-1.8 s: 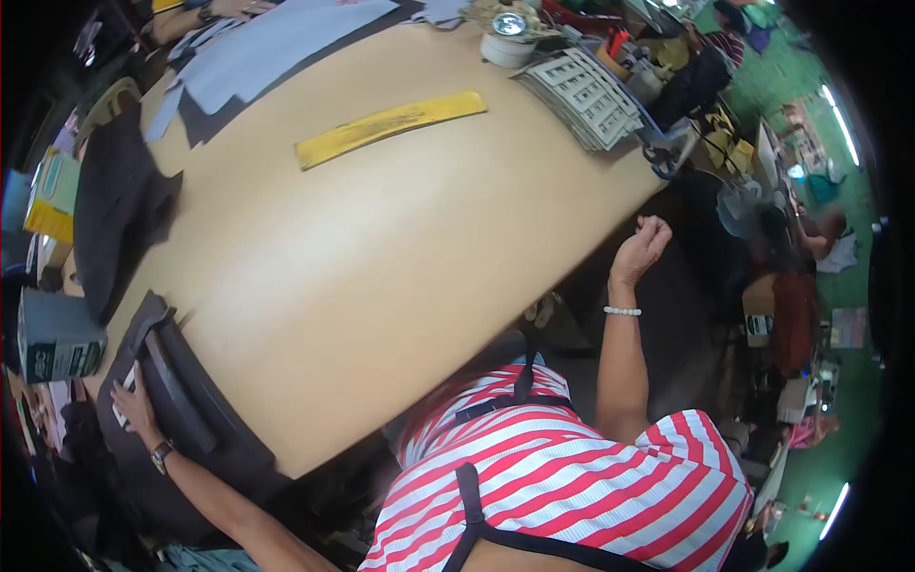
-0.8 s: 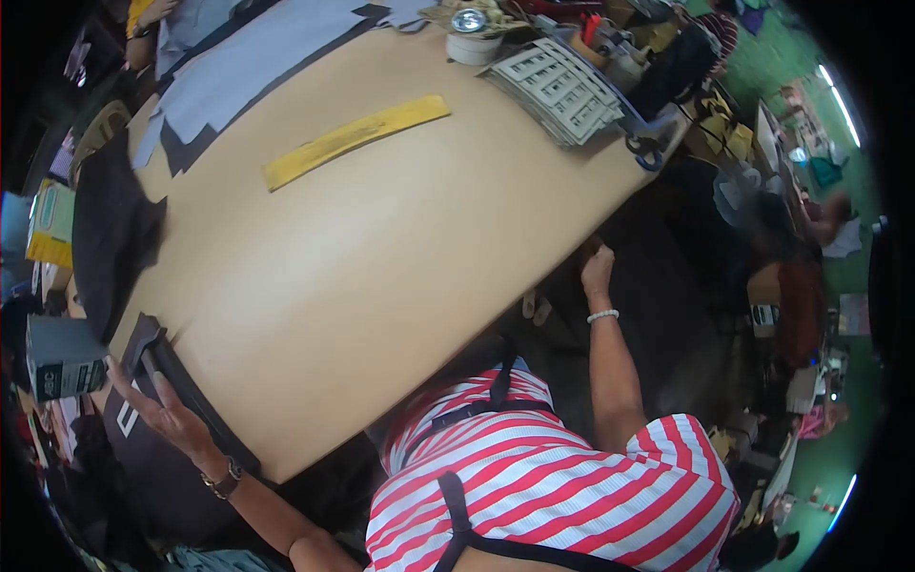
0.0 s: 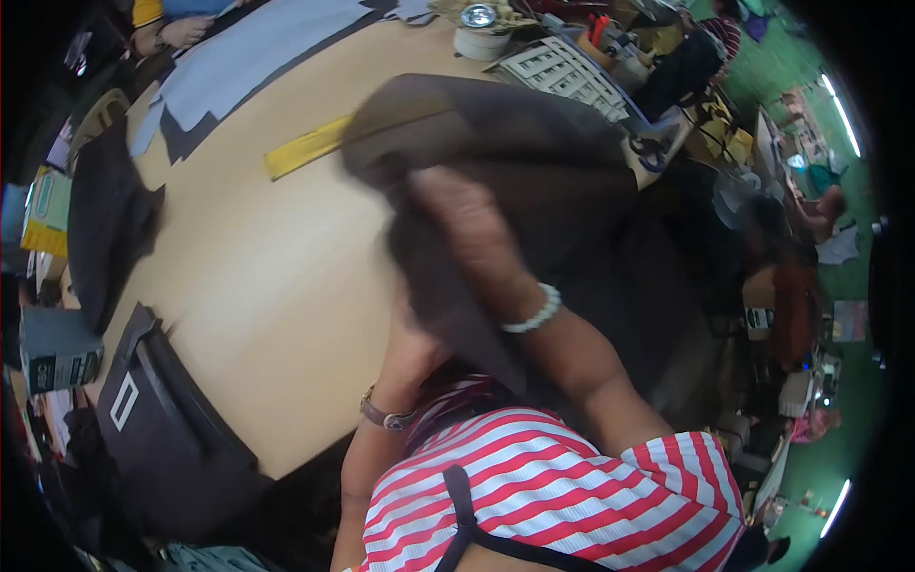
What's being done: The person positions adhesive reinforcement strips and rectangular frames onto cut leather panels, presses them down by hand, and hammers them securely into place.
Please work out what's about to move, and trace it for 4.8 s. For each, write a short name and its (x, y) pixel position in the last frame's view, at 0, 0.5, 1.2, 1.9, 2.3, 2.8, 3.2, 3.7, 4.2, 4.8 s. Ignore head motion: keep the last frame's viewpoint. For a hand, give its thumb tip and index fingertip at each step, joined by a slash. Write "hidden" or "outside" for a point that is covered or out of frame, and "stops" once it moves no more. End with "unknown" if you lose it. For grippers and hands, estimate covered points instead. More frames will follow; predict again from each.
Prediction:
yellow template strip: (317, 143) (317, 143) (317, 143) (317, 143) (317, 143) (313, 145) (178, 250) (269, 326) (291, 274) (291, 252)
dark brown panel: (529, 200) (394, 248) (349, 281) (368, 294) (377, 300) (382, 314) stops
left hand: (478, 330)/(425, 248) (237, 342)/(255, 312) (242, 349)/(196, 332) (320, 394)/(262, 376) (440, 373)/(418, 299) (461, 369)/(429, 306) (448, 352)/(416, 302) (338, 361)/(322, 337) (291, 341)/(263, 325) (285, 335)/(263, 315)
right hand: (419, 177)/(380, 188) (409, 176)/(422, 135) (484, 199)/(495, 168) unknown

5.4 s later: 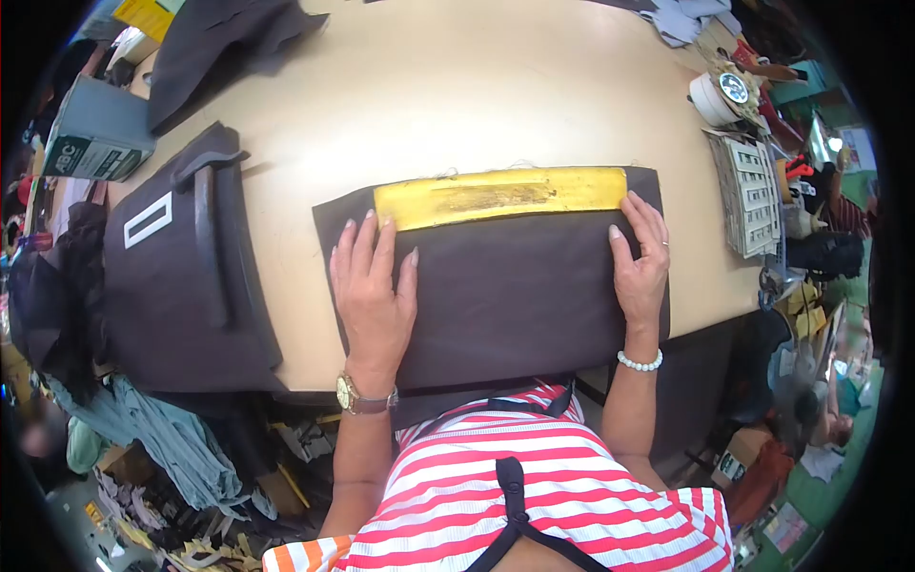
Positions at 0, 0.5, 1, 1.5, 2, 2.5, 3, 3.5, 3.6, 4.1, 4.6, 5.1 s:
white rectangular frame: hidden hidden hidden hidden hidden hidden hidden hidden hidden (636, 210) (514, 238) (513, 238)
right hand: (615, 230)/(624, 200) (613, 232)/(623, 204) (613, 232)/(623, 204) (614, 229)/(622, 201) (613, 226)/(622, 200) (589, 224)/(604, 197) (777, 203)/(775, 196) (696, 137)/(698, 134) (696, 135)/(696, 133) (688, 233)/(689, 205) (587, 226)/(591, 204) (588, 227)/(593, 207)

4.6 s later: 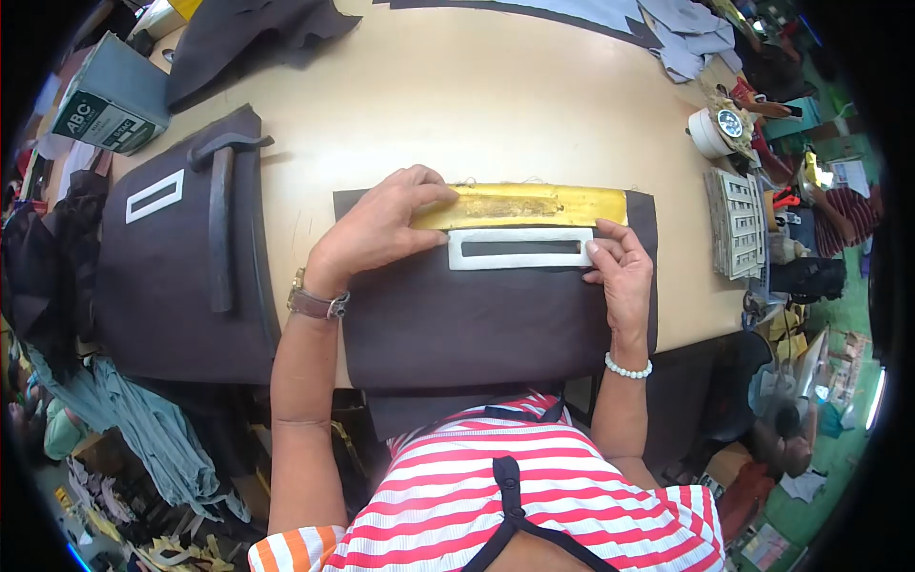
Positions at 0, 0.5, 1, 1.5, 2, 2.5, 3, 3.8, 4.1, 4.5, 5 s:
yellow template strip: (520, 204) (520, 204) (520, 204) (520, 204) (520, 204) (520, 204) (520, 204) (507, 166) (551, 101) stops
dark brown panel: (497, 300) (497, 300) (497, 300) (497, 300) (497, 300) (497, 300) (497, 300) (497, 300) (493, 308) (451, 306) (136, 368)
white rectangular frame: (522, 249) (523, 248) (522, 248) (522, 249) (528, 249) (528, 249) (528, 249) (528, 249) (528, 249) (436, 271) (81, 263)
left hand: (434, 233)/(454, 195) (448, 246)/(454, 197) (448, 248)/(454, 198) (448, 250)/(456, 200) (427, 282)/(460, 260) (416, 278)/(465, 257) (411, 279)/(466, 258) (416, 305)/(421, 276) (385, 291)/(355, 265) (279, 351)/(271, 342) (39, 333)/(36, 314)
right hand: (591, 242)/(594, 223) (591, 243)/(596, 226) (588, 245)/(602, 228) (586, 245)/(597, 232) (442, 290)/(455, 236) (535, 280)/(572, 229) (456, 314)/(483, 262) (545, 176)/(541, 158) (624, 170)/(641, 162) (614, 258)/(619, 255) (203, 216)/(173, 170)

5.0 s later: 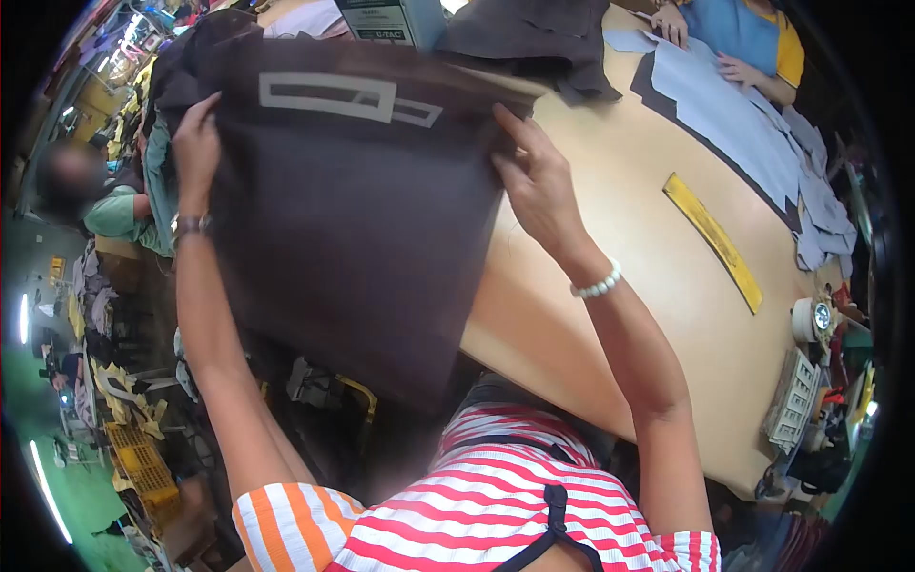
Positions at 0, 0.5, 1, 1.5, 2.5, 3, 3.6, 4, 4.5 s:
dark brown panel: (343, 214) (394, 178) (396, 173) (420, 182) stops
dark brown panel: (695, 503) (695, 503) (695, 503) (695, 503) (695, 503) (695, 503) (695, 503) (681, 543) (677, 543)
white rectangular frame: (327, 96) (397, 95) (405, 107) stops
dark claw hammer: hidden hidden hidden (522, 155) (445, 146) (483, 157) stops
left hand: (205, 112)/(216, 96) (307, 105)/(309, 81) (416, 98)/(384, 81) (424, 110)/(388, 83) (426, 112)/(390, 84) (419, 114)/(387, 85) (377, 99)/(366, 75) (464, 79)/(456, 42) (545, 145)/(548, 104)
right hand: (501, 159)/(499, 109) (504, 157)/(515, 112) (512, 152)/(515, 110) (568, 150)/(571, 121) (511, 130)/(511, 110) (526, 142)/(543, 110) (701, 487)/(715, 496) (695, 483)/(697, 484) (710, 503)/(704, 502)

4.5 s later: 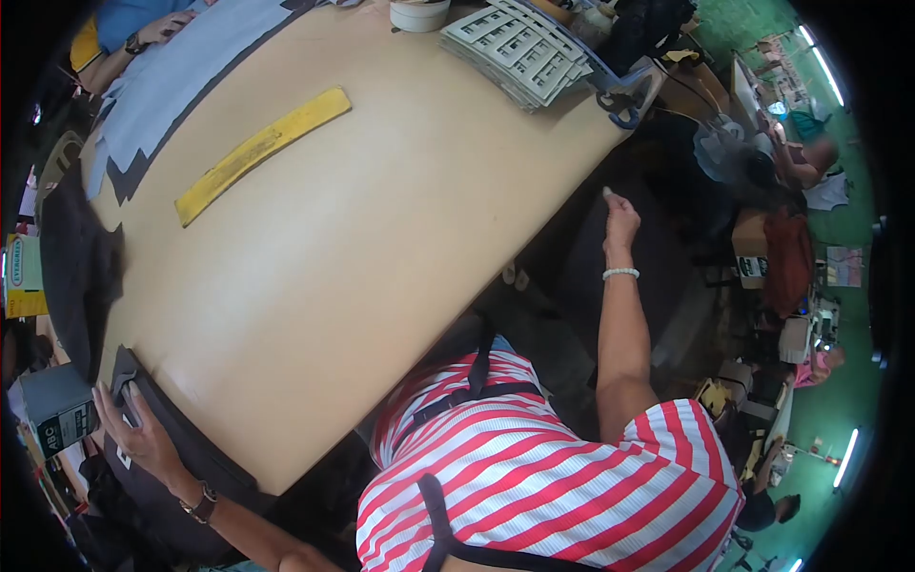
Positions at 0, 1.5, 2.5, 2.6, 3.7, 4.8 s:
yellow template strip: (259, 147) (259, 147) (259, 147) (259, 147) (259, 257) (295, 265)
dark brown panel: (629, 272) (343, 275) (330, 307) (327, 308) (355, 319) (355, 319)
left hand: (127, 391)/(100, 381) (336, 387)/(320, 354) (289, 432)/(246, 423) (298, 399)/(240, 388) (424, 353)/(363, 307) (274, 363)/(236, 345)
right hand: (608, 188)/(604, 193) (370, 105)/(382, 99) (377, 244)/(378, 189) (378, 252)/(377, 196) (227, 252)/(245, 227) (403, 201)/(384, 175)

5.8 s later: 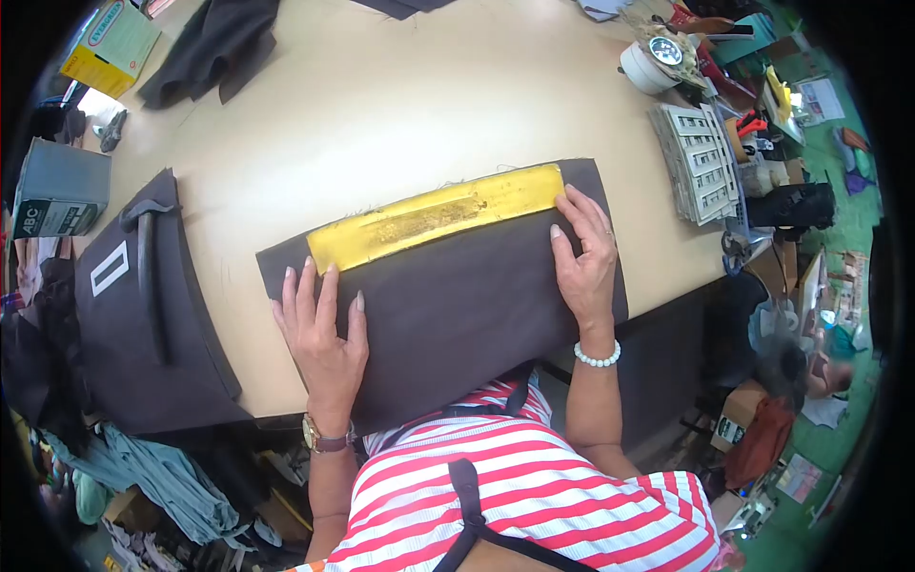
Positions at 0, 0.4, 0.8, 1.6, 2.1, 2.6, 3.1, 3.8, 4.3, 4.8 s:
white rectangular frame: hidden hidden hidden hidden hidden hidden (721, 151) (760, 145) (482, 244) (451, 258)
left hand: (350, 303)/(331, 265) (352, 304)/(332, 268) (351, 303)/(330, 268) (350, 302)/(331, 262) (352, 302)/(331, 264) (365, 286)/(368, 241) (364, 284)/(362, 242) (366, 283)/(365, 244) (342, 253)/(352, 238) (358, 282)/(347, 238)
right hand: (558, 229)/(560, 200) (557, 230)/(559, 199) (555, 232)/(553, 202) (554, 233)/(551, 203) (553, 230)/(550, 203) (576, 189)/(581, 183) (733, 189)/(740, 185) (761, 191)/(764, 184) (569, 252)/(561, 209) (522, 235)/(524, 190)

